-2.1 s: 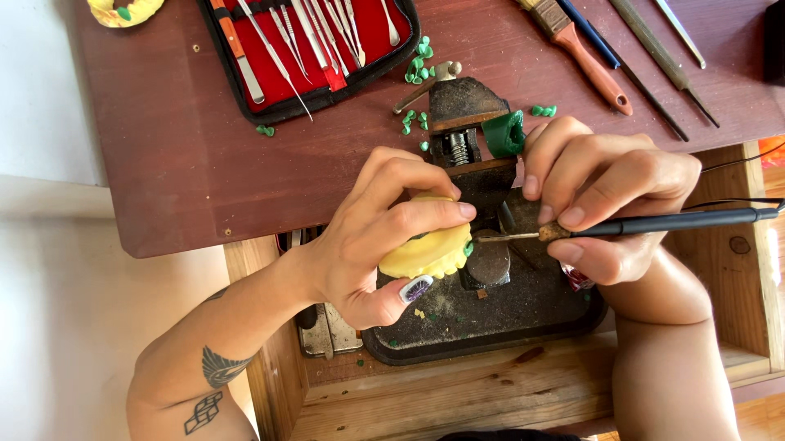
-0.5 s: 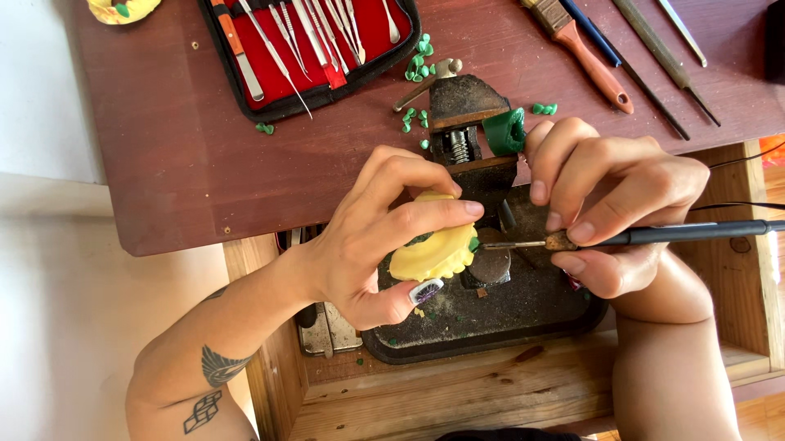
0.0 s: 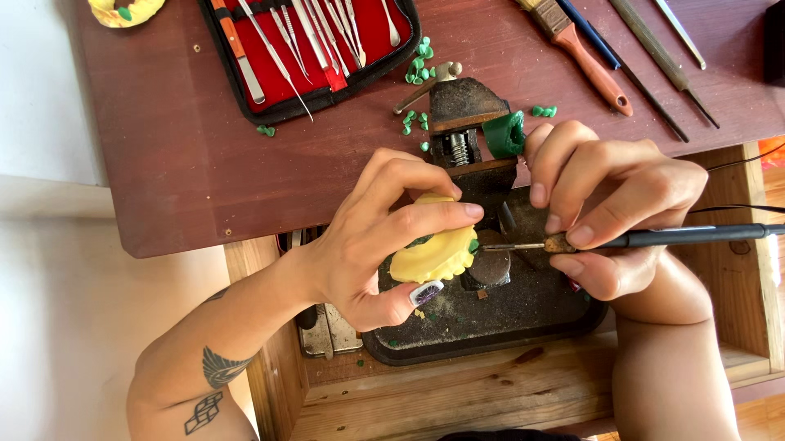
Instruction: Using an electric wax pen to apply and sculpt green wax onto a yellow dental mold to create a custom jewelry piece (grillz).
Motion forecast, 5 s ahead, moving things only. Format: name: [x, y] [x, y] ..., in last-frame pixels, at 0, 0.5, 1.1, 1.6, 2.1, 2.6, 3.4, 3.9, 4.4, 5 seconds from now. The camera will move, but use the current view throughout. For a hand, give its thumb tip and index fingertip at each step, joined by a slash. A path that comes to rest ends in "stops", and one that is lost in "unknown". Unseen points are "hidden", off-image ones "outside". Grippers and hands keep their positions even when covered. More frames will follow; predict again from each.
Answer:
yellow dental mold with green wax: [434, 246] [434, 246] [434, 243] [433, 245] [434, 246] [446, 236] [450, 225] stops
black electric wax pen: [638, 238] [638, 237] [635, 227] [633, 229] [638, 221] [649, 123] [643, 111] stops
left hand: [413, 284]/[472, 217] [412, 283]/[471, 216] [413, 279]/[472, 214] [413, 282]/[472, 216] [412, 287]/[471, 219] [444, 263]/[461, 226] [453, 256]/[460, 203] [451, 254]/[460, 211] stops
right hand: [556, 256]/[587, 242] [555, 256]/[586, 242] [559, 245]/[580, 227] [553, 244]/[573, 227] [571, 242]/[591, 216] [607, 144]/[627, 110] [596, 124]/[616, 98] stops

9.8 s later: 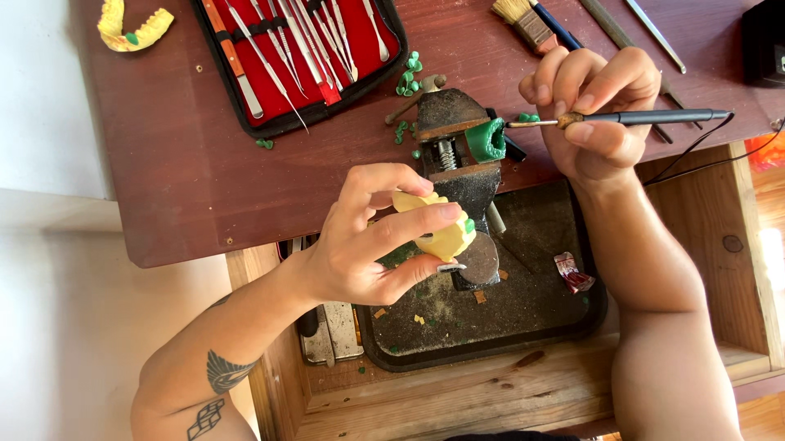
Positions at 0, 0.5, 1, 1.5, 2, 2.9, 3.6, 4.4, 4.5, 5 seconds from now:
black electric wax pen: [618, 118] [617, 118] [615, 118] [618, 118] [623, 217] [616, 225] stops
right hand: [570, 130]/[593, 108] [570, 130]/[592, 108] [569, 131]/[592, 107] [570, 130]/[595, 108] [552, 238]/[576, 217] [546, 241]/[571, 227] [545, 245]/[571, 227] [547, 239]/[570, 225] [551, 243]/[571, 225] [551, 247]/[573, 229]

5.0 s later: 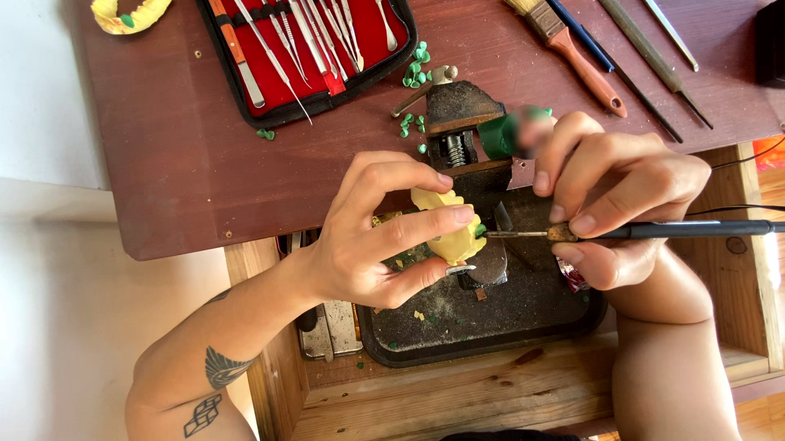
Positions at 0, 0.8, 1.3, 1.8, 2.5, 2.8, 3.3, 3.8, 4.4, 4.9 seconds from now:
yellow dental mold with green wax: [453, 230] [453, 230] [452, 230] [452, 229] [451, 230] [449, 231] [421, 223] [417, 227] [429, 239] [431, 243]
black electric wax pen: [638, 230] [637, 223] [637, 222] [637, 219] [636, 220] [637, 215] [633, 109] [635, 106] [632, 108] [628, 110]
left hand: [446, 263]/[463, 217] [450, 258]/[463, 217] [451, 256]/[464, 219] [450, 254]/[465, 220] [447, 258]/[463, 220] [448, 254]/[461, 220] [442, 228]/[440, 239] [457, 256]/[440, 243] [432, 246]/[436, 231] [441, 256]/[436, 228]
right hand: [565, 249]/[588, 230] [560, 239]/[587, 225] [561, 235]/[587, 221] [561, 233]/[586, 216] [563, 235]/[586, 218] [567, 230]/[590, 212] [608, 130]/[617, 96] [601, 115]/[612, 95] [587, 117]/[603, 101] [580, 117]/[599, 101]

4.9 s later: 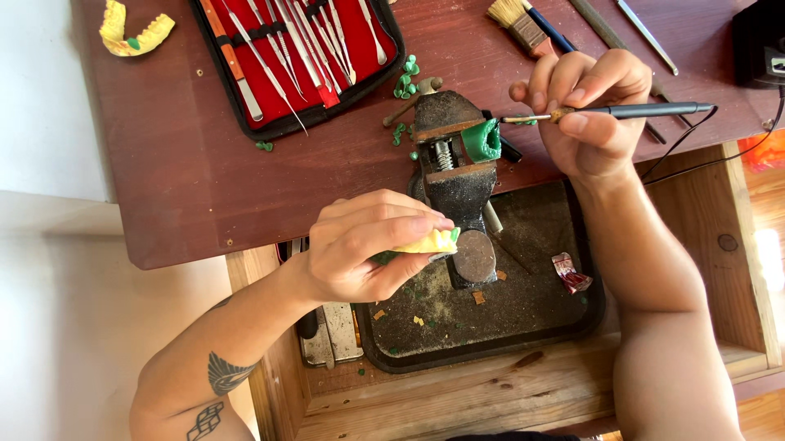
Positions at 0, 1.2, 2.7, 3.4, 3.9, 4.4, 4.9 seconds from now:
yellow dental mold with green wax: [422, 243] [467, 236] [439, 251] stops
black electric wax pen: [607, 113] [626, 111] [614, 120] stops
left hand: [432, 255]/[425, 227] [485, 252]/[475, 224] [453, 256]/[436, 244] [449, 256]/[435, 244] stops
right hand: [562, 121]/[580, 105] [576, 124]/[589, 106] [566, 138]/[580, 117] stops

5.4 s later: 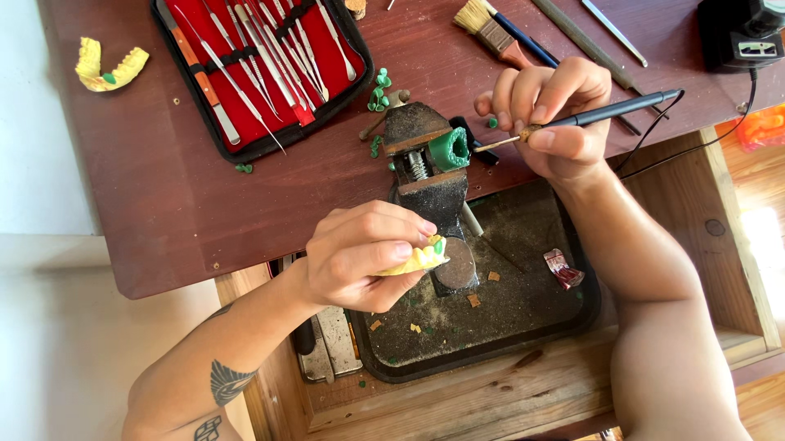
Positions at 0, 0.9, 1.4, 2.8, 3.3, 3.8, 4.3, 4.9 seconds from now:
yellow dental mold with green wax: [413, 260] [413, 258] [414, 259] [413, 260] [413, 259] [412, 260] [410, 259] [404, 241]
black electric wax pen: [578, 120] [577, 120] [578, 121] [578, 122] [577, 121] [577, 121] [584, 217] [575, 220]
left hand: [428, 265]/[401, 253] [426, 264]/[403, 251] [426, 264]/[403, 254] [427, 263]/[402, 256] [426, 264]/[403, 254] [426, 264]/[400, 255] [417, 263]/[401, 254] [415, 262]/[399, 224]
right hand: [533, 138]/[544, 121] [530, 139]/[544, 121] [529, 140]/[543, 123] [531, 138]/[542, 121] [531, 139]/[543, 120] [530, 139]/[542, 121] [532, 245]/[547, 224] [518, 243]/[541, 225]

